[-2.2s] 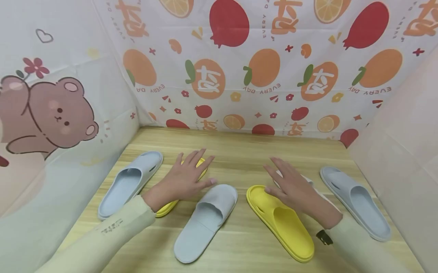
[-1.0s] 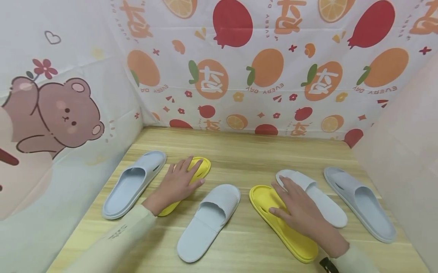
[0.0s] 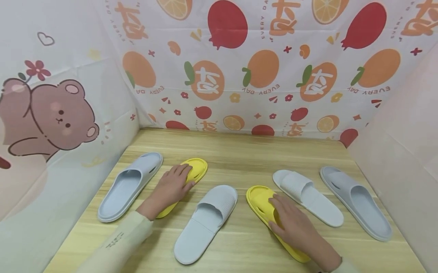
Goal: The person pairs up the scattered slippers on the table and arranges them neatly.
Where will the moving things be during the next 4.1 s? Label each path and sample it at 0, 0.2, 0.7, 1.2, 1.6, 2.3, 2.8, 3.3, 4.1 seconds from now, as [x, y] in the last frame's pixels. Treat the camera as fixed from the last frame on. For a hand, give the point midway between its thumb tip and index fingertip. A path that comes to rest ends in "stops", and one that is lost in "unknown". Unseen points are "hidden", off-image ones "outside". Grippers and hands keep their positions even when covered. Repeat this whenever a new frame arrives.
yellow slipper: [181, 189] [181, 189] [181, 188] [181, 188] [183, 187] [188, 185] [194, 181] [200, 177] [207, 170]
yellow slipper: [279, 222] [279, 222] [279, 222] [278, 221] [277, 220] [272, 214] [269, 209] [266, 204] [261, 192]
left hand: [180, 175] [179, 175] [179, 177] [179, 177] [181, 175] [185, 172] [192, 168] [197, 163] [204, 157]
right hand: [259, 212] [259, 213] [259, 213] [258, 212] [256, 210] [252, 202] [250, 197] [246, 190] [241, 179]

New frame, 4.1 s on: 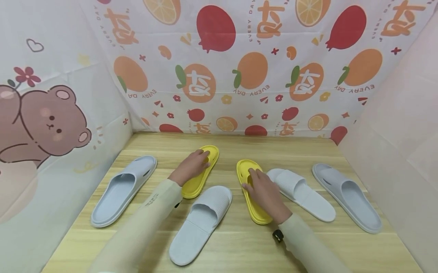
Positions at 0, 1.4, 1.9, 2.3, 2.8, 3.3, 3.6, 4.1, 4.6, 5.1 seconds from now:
yellow slipper: [201, 171] [215, 161] [217, 159] [219, 158] [223, 157] [224, 155] stops
yellow slipper: [255, 190] [248, 174] [246, 168] [245, 163] [245, 159] [246, 155] stops
left hand: [198, 159] [212, 150] [214, 149] [216, 147] [218, 146] [221, 144] [220, 143] [221, 143] [221, 142] [222, 138]
right hand: [235, 178] [230, 164] [227, 157] [227, 152] [227, 148] [228, 145] [228, 144] [228, 144] [230, 143] [230, 141]

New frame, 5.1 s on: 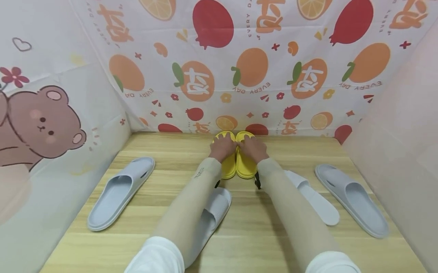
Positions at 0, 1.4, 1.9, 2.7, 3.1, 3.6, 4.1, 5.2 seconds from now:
left hand: [221, 138] [222, 156] [214, 166] [207, 182] [207, 192] [206, 201] [204, 209] [203, 209]
right hand: [230, 141] [240, 158] [250, 166] [266, 176] [274, 181] [278, 186] [284, 188] [280, 190]

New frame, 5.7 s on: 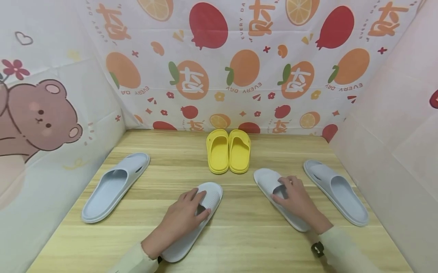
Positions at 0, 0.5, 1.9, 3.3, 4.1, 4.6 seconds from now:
pale gray flat slipper: [192, 221] [188, 222] [189, 221] [169, 212] [164, 198] [164, 187]
pale gray flat slipper: [283, 199] [273, 207] [236, 212] [201, 210] [192, 197] [189, 188]
left hand: [196, 202] [190, 202] [184, 199] [165, 190] [159, 178] [158, 168]
right hand: [265, 188] [254, 196] [216, 198] [187, 194] [179, 180] [177, 171]

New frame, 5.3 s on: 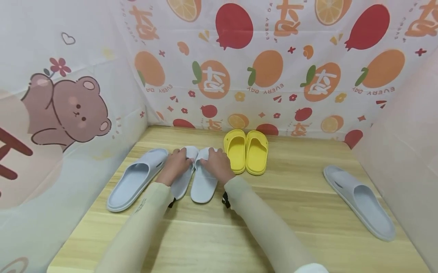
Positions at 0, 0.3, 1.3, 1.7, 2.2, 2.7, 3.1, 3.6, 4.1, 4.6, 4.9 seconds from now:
pale gray flat slipper: [183, 173] [184, 167] [189, 156] [190, 153] [191, 150] stops
pale gray flat slipper: [205, 174] [206, 169] [208, 157] [208, 153] [209, 150] stops
left hand: [177, 154] [177, 151] [182, 139] [183, 136] [184, 134] [183, 131] [183, 135] [177, 141] [162, 143] [154, 147] [150, 149]
right hand: [193, 157] [193, 153] [198, 141] [197, 138] [200, 135] [199, 134] [210, 134] [229, 136] [256, 141] [282, 151] [300, 159]

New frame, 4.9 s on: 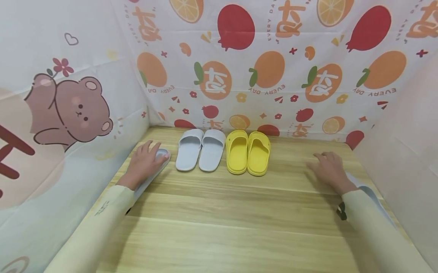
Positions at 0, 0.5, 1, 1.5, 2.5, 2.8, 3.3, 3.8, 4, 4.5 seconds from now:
blue-gray slotted slipper: [140, 179] [140, 179] [140, 178] [140, 180] [138, 194] [139, 199] [149, 203] [172, 201] [180, 199] [207, 196]
blue-gray slotted slipper: [361, 202] [361, 202] [364, 204] [365, 204] [358, 207] [353, 209] [346, 210] [339, 210] [336, 211] [333, 212]
left hand: [151, 149] [146, 155] [143, 160] [139, 165] [139, 180] [140, 187] [149, 194] [171, 192] [180, 191] [206, 192]
right hand: [301, 159] [326, 168] [346, 184] [353, 189] [344, 193] [339, 194] [331, 195] [324, 195] [322, 196] [317, 198]

